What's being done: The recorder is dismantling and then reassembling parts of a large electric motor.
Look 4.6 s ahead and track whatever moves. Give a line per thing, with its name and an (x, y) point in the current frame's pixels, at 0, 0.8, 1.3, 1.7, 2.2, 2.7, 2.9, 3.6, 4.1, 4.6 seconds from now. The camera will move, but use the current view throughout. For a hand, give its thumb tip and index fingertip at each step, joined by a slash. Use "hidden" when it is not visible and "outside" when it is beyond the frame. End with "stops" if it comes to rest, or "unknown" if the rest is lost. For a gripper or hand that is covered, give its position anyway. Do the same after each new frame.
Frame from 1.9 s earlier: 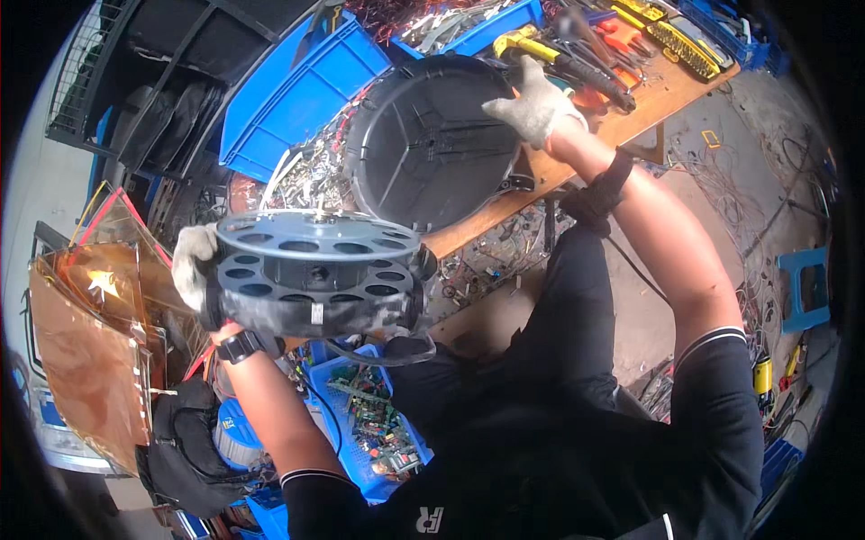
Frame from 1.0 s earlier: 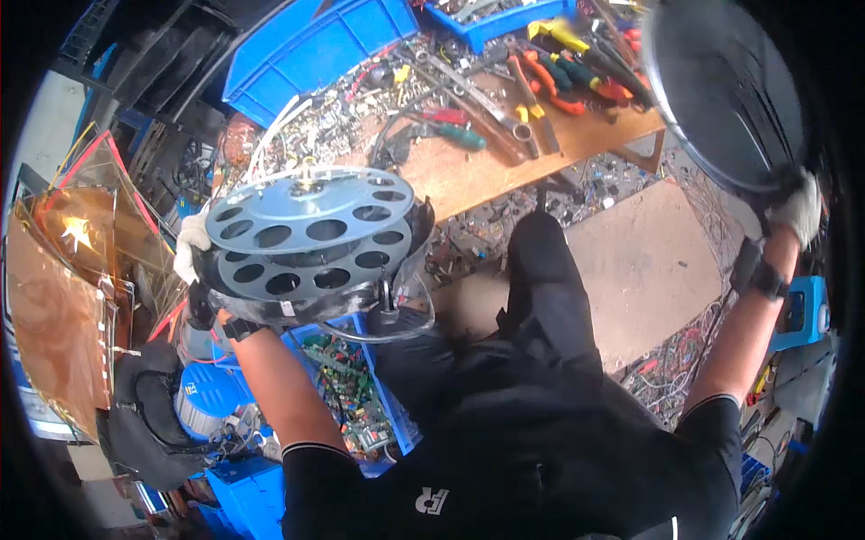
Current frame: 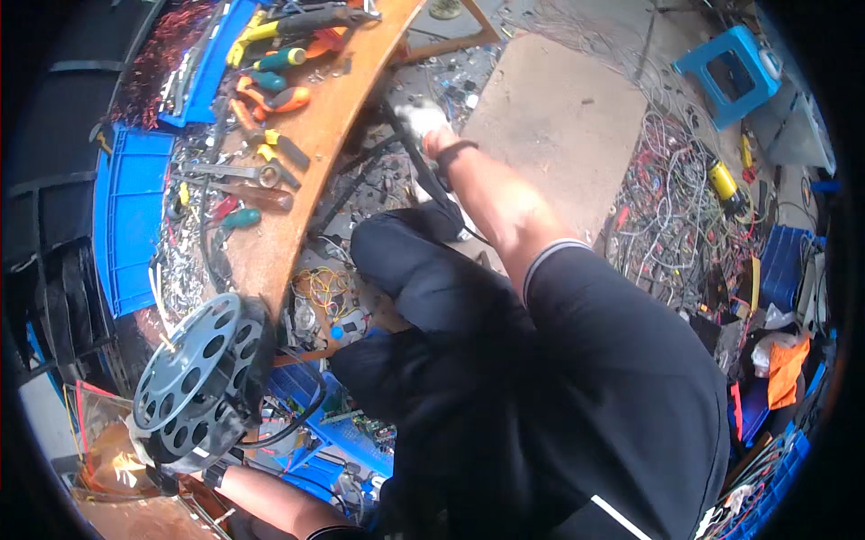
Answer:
round motor assembly with perforated metal discs: (203, 378) (231, 380) (241, 364) (206, 322) (207, 251) (215, 232) (219, 223) (218, 225) (220, 219) (195, 260)
flat metal lever arm: (161, 390) (161, 390) (161, 390) (161, 390) (161, 390) (150, 366) (150, 369) (152, 357) (137, 453) (181, 481)
left hand: (175, 412)/(172, 395) (159, 444)/(175, 443) (188, 428)/(186, 406) (195, 410)/(179, 388) (196, 333)/(182, 323) (219, 323)/(202, 324) (217, 321)/(201, 319) (216, 323)/(206, 319) (216, 320)/(211, 314) (196, 371)/(192, 348)
right hand: (395, 107)/(410, 104) (254, 305)/(278, 329) (267, 330)/(266, 319) (222, 309)/(200, 267) (208, 238)/(207, 205) (208, 267)/(209, 232) (203, 260)/(206, 224) (204, 246)/(197, 212) (144, 269)/(170, 277) (196, 342)/(222, 355)

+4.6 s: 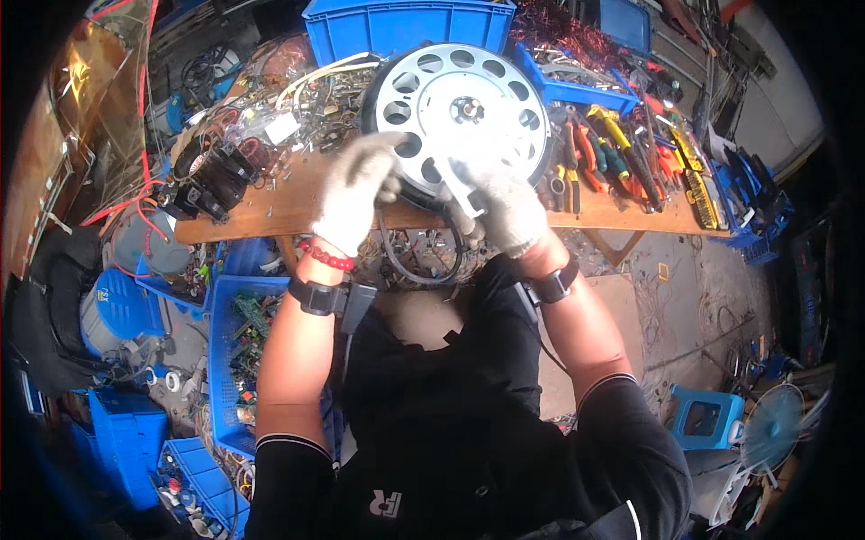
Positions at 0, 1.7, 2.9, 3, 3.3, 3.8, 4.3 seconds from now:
left hand: (385, 153)/(398, 143) (286, 210)/(305, 194) (334, 213)/(356, 217) (338, 210)/(357, 216) (337, 197)/(355, 202) (290, 239)/(312, 231) (267, 275)/(283, 264)
right hand: (467, 165)/(444, 192) (314, 206)/(324, 189) (505, 201)/(515, 193) (499, 203)/(516, 192) (500, 207)/(516, 177) (650, 150)/(655, 158) (639, 168)/(646, 181)

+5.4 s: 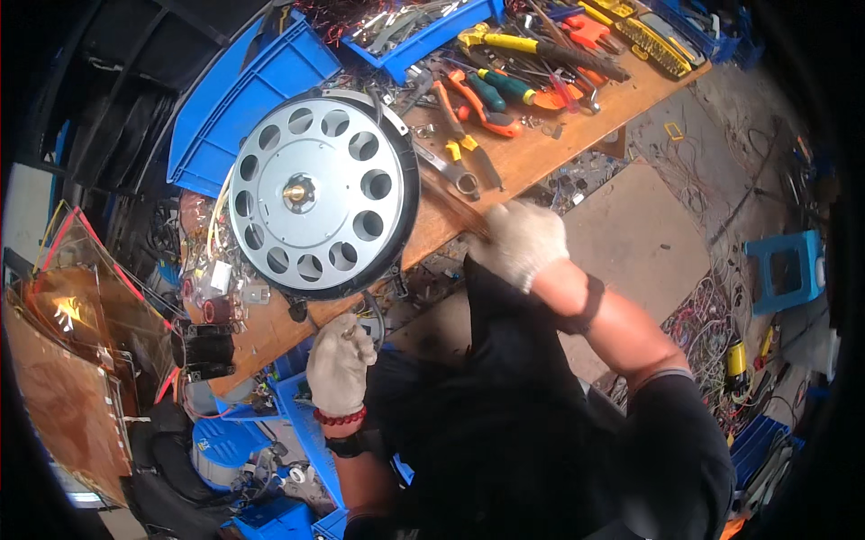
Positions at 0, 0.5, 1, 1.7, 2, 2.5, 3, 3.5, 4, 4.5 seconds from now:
small metal ring nut: hidden hidden (344, 300) (356, 308) (357, 305) (358, 301) (336, 317) (335, 320) (343, 317) hidden
long screwdriver with amber handle: (439, 193) (440, 200) (542, 253) (482, 307) (475, 302) (480, 308) (466, 309) (475, 305) (472, 320) (526, 229)
left hand: (324, 332)/(348, 320) (344, 325)/(362, 305) (332, 318)/(335, 285) (321, 327)/(335, 290) (336, 326)/(350, 289) (347, 319)/(362, 299) (328, 330)/(340, 308) (323, 332)/(344, 310) (327, 328)/(344, 314) (291, 102)/(292, 117)
right hand: (479, 235)/(497, 228) (490, 237)/(505, 225) (628, 317)/(636, 310) (598, 330)/(603, 317) (594, 334)/(604, 317) (597, 332)/(606, 317) (593, 329)/(606, 318) (593, 324)/(609, 317) (585, 334)/(605, 332) (605, 320)/(622, 306)

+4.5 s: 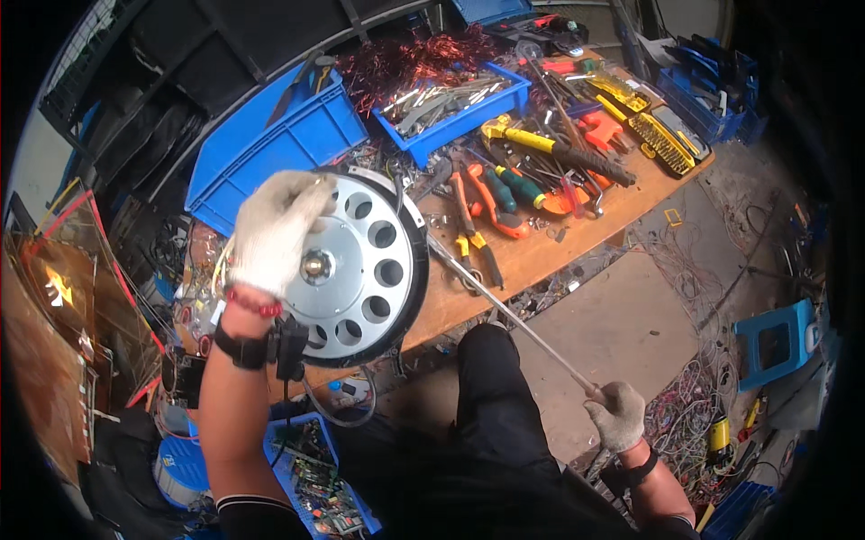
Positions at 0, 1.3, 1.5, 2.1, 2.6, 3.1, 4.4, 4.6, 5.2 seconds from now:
long screwdriver with amber handle: (520, 324) (544, 320) (537, 315) (466, 301) (456, 308) (478, 314) (475, 312) (467, 308) (454, 314)
left hand: (324, 182)/(322, 193) (346, 67)/(331, 55) (258, 158)/(248, 136) (335, 294)/(314, 252) (331, 294)/(307, 250) stops
right hand: (585, 407)/(603, 395) (598, 394)/(611, 383) (592, 395)/(603, 384) (539, 382)/(554, 371) (531, 395)/(545, 384) (552, 396)/(569, 384) (553, 403)/(569, 391) (547, 403)/(563, 391) (530, 400)/(546, 388)

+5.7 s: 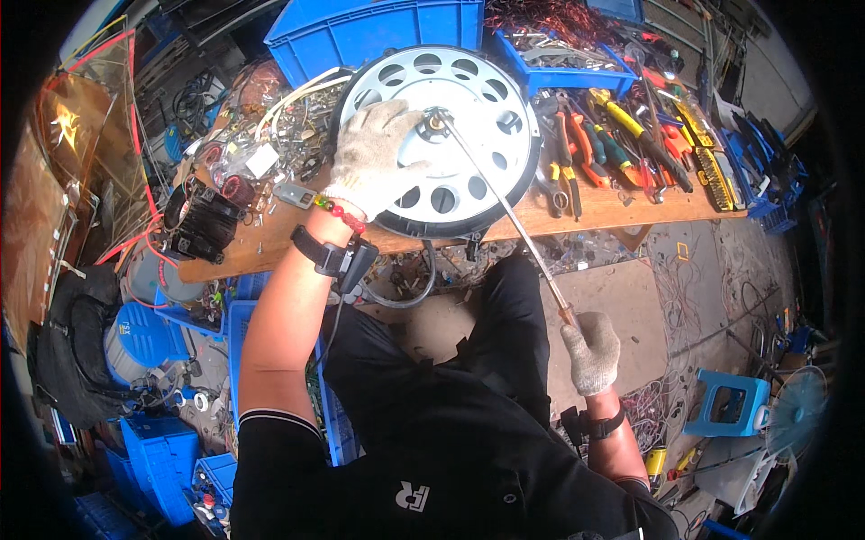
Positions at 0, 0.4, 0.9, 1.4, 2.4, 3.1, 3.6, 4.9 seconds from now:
round motor assembly with perforated metal discs: (437, 139) (437, 139) (437, 139) (438, 137) (427, 129) (420, 118) (442, 126) (433, 135)
long screwdriver with amber handle: (516, 225) (527, 207) (507, 229) (540, 201) (563, 95) (530, 131) (552, 164) (552, 164)
left hand: (420, 165)/(417, 114) (419, 164)/(417, 115) (417, 164)/(416, 116) (417, 162)/(415, 112) (396, 103)/(392, 100) (393, 84)/(386, 81) (403, 159)/(393, 83) (369, 160)/(364, 154)
right hand: (563, 329)/(577, 324) (573, 331)/(581, 327) (561, 327)/(561, 332) (575, 321)/(566, 324) (586, 159)/(588, 152) (545, 165)/(551, 157) (479, 141)/(485, 132) (502, 186)/(498, 148)

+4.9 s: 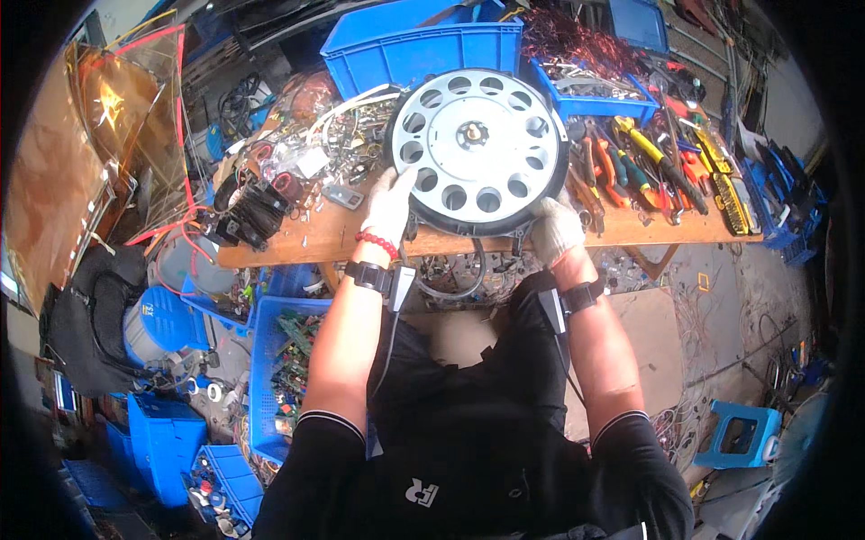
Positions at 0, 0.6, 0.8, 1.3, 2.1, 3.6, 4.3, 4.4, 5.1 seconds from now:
long screwdriver with amber handle: (578, 186) (578, 186) (578, 186) (580, 182) (556, 196) (552, 206) stops
green and yellow screwdriver: (634, 171) (634, 171) (634, 171) (634, 171) (634, 171) (634, 171) (637, 170) (633, 167) (671, 166)
left hand: (417, 169)/(412, 164) (400, 175)/(401, 174) (401, 176)/(397, 174) (405, 183)/(404, 187) (393, 187)/(400, 188) (391, 190)/(396, 194) (399, 196)/(398, 195) (404, 194)/(402, 193) (405, 192)/(405, 200)
right hand: (535, 201)/(533, 167) (612, 219)/(624, 211) (605, 234)/(620, 228) (593, 209)/(608, 210) (552, 235)/(557, 217) (618, 224)/(636, 222) (630, 180)/(643, 179) (635, 178)/(648, 180) (703, 184)/(691, 186)

